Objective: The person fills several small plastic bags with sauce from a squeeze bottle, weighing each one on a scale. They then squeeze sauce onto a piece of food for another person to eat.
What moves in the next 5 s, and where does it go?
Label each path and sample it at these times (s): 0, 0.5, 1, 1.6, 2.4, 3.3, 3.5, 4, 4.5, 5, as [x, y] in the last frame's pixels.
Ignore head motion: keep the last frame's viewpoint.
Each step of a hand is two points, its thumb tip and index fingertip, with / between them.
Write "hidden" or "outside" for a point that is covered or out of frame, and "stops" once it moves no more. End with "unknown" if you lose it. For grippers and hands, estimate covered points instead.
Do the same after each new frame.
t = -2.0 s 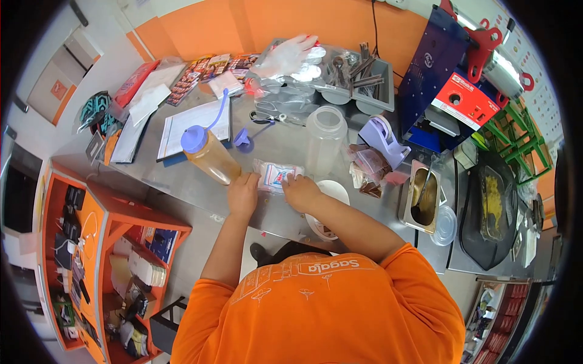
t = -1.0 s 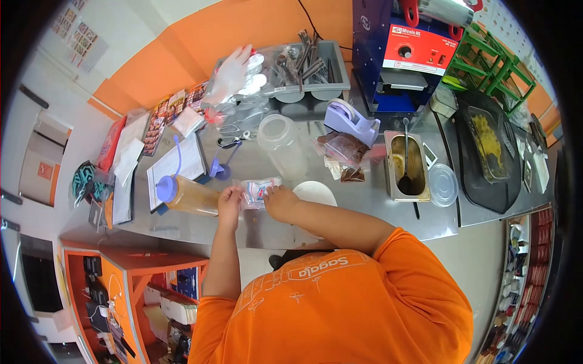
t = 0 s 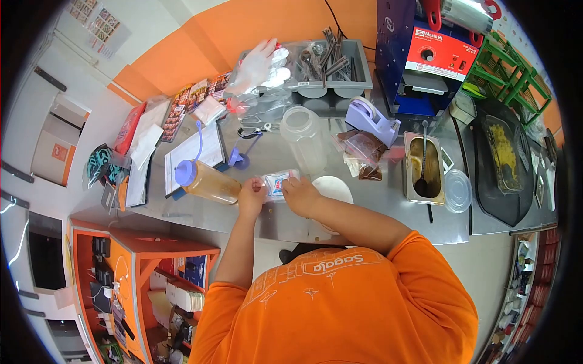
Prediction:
sauce squeeze bottle with purple cap: [208, 182] [208, 182] [208, 182] [208, 182] [208, 182] [208, 182] [208, 182] [208, 182] [208, 182] [158, 189]
small clear zip bag: [266, 187] [260, 184] [238, 187] [187, 229] [150, 245] [155, 237] [155, 237] [148, 230] [149, 234] [149, 228]
left hand: [265, 188]/[261, 183] [252, 183]/[248, 175] [235, 208]/[220, 196] [189, 238]/[193, 232] [156, 250]/[157, 251] [171, 240]/[147, 235] [172, 234]/[153, 229] [143, 235]/[135, 227] [157, 230]/[145, 222] [155, 231]/[144, 220]
right hand: [290, 199]/[287, 190] [292, 199]/[288, 190] [248, 182]/[243, 183] [189, 230]/[183, 221] [147, 251]/[151, 248] [160, 241]/[160, 234] [152, 238]/[150, 234] [156, 237]/[145, 223] [191, 214]/[188, 192] [177, 190]/[138, 185]

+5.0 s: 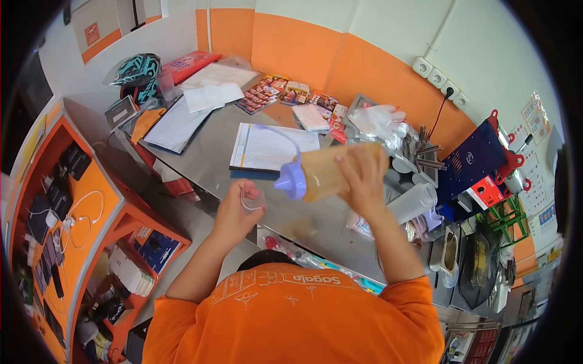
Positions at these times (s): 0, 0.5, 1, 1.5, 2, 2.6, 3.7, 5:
sauce squeeze bottle with purple cap: [330, 171] [297, 113] [269, 71] [262, 62] [243, 85] [229, 81] [275, 55] [236, 40]
small clear zip bag: [252, 201] [251, 199] [250, 197] [255, 195] [274, 205] [275, 191] hidden [256, 174]
left hand: [263, 209]/[251, 186] [269, 195]/[255, 169] [262, 172]/[248, 151] [267, 169]/[255, 147] [288, 181]/[282, 164] [285, 165]/[280, 160] [254, 144]/[237, 133] [261, 147]/[261, 124]
right hand: [342, 186]/[339, 155] [295, 129]/[251, 149] [273, 85]/[249, 100] [272, 58]/[221, 86] [252, 86]/[204, 114] [211, 110]/[170, 132] [243, 113]/[182, 134] [261, 34]/[209, 44]

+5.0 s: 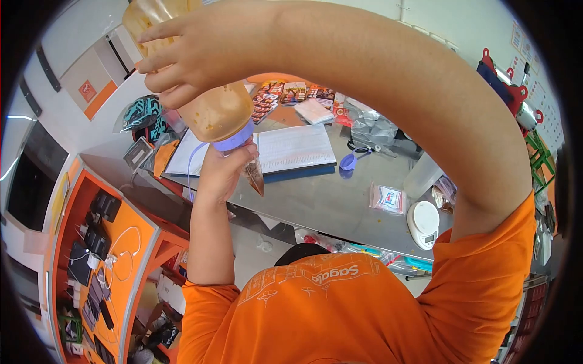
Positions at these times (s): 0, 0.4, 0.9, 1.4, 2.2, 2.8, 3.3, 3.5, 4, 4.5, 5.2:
sauce squeeze bottle with purple cap: [196, 73] [167, 72] [197, 61] [219, 31] [203, 50] [211, 47] [207, 50] [194, 51] [191, 62] [185, 75] [146, 71]
small clear zip bag: [253, 173] [251, 185] [254, 177] [203, 161] [258, 161] [271, 165] [264, 163] [259, 160] [262, 168] [257, 172] [263, 156]
left hand: [250, 149]/[247, 130] [247, 155]/[241, 146] [262, 154]/[260, 146] [223, 124]/[219, 113] [264, 129]/[261, 108] [280, 138]/[277, 122] [270, 130]/[270, 117] [262, 128]/[263, 116] [267, 143]/[264, 131] [269, 136]/[264, 124] [266, 131]/[260, 115]
right hand: [213, 60]/[176, 83] [200, 107]/[158, 136] [223, 94]/[184, 105] [218, 50]/[168, 77] [209, 33]/[176, 55] [217, 25]/[178, 52] [218, 26]/[174, 55] [189, 45]/[156, 73] [205, 63]/[177, 92] [212, 91]/[181, 129] [183, 66]/[153, 115]

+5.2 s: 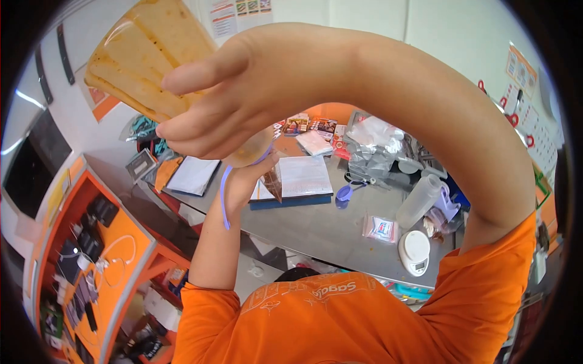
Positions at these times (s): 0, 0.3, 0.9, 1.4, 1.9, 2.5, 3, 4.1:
sauce squeeze bottle with purple cap: [187, 91] [228, 83] [262, 89] [295, 137] [328, 198] [336, 183] [336, 183] [321, 186]
small clear zip bag: [271, 181] [267, 187] [266, 197] [261, 203] [253, 211] [284, 210] [273, 193] [283, 218]
left hand: [276, 159]/[271, 144] [269, 168]/[266, 152] [274, 177]/[270, 164] [276, 188]/[262, 162] [264, 198]/[243, 177] [299, 207]/[274, 191] [294, 218]/[251, 189] [295, 215]/[284, 203]
right hand: [218, 93]/[188, 131] [240, 86]/[228, 107] [271, 91]/[236, 110] [319, 146]/[301, 110] [322, 211]/[335, 189] [297, 213]/[295, 204] [283, 180]/[283, 178] [325, 203]/[332, 162]

